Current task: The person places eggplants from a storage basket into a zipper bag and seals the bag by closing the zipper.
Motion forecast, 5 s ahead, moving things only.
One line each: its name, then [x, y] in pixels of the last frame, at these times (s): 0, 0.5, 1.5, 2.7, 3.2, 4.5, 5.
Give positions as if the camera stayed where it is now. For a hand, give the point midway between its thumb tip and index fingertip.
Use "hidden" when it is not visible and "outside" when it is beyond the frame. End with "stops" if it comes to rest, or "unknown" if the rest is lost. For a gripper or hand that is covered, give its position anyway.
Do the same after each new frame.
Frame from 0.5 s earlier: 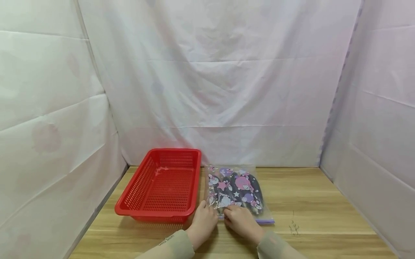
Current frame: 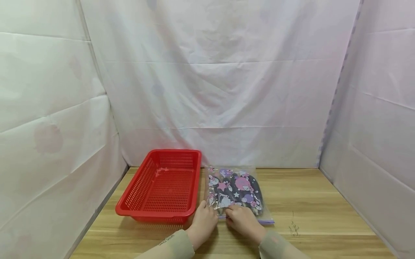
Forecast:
right hand: [229, 220] [231, 220] [234, 220] [239, 220] [242, 221] [250, 223] [254, 224]

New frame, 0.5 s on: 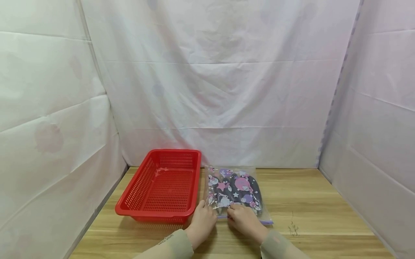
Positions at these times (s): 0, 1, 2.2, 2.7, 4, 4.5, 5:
right hand: [231, 220] [234, 220] [239, 220] [242, 221] [249, 223] [253, 224] [256, 224]

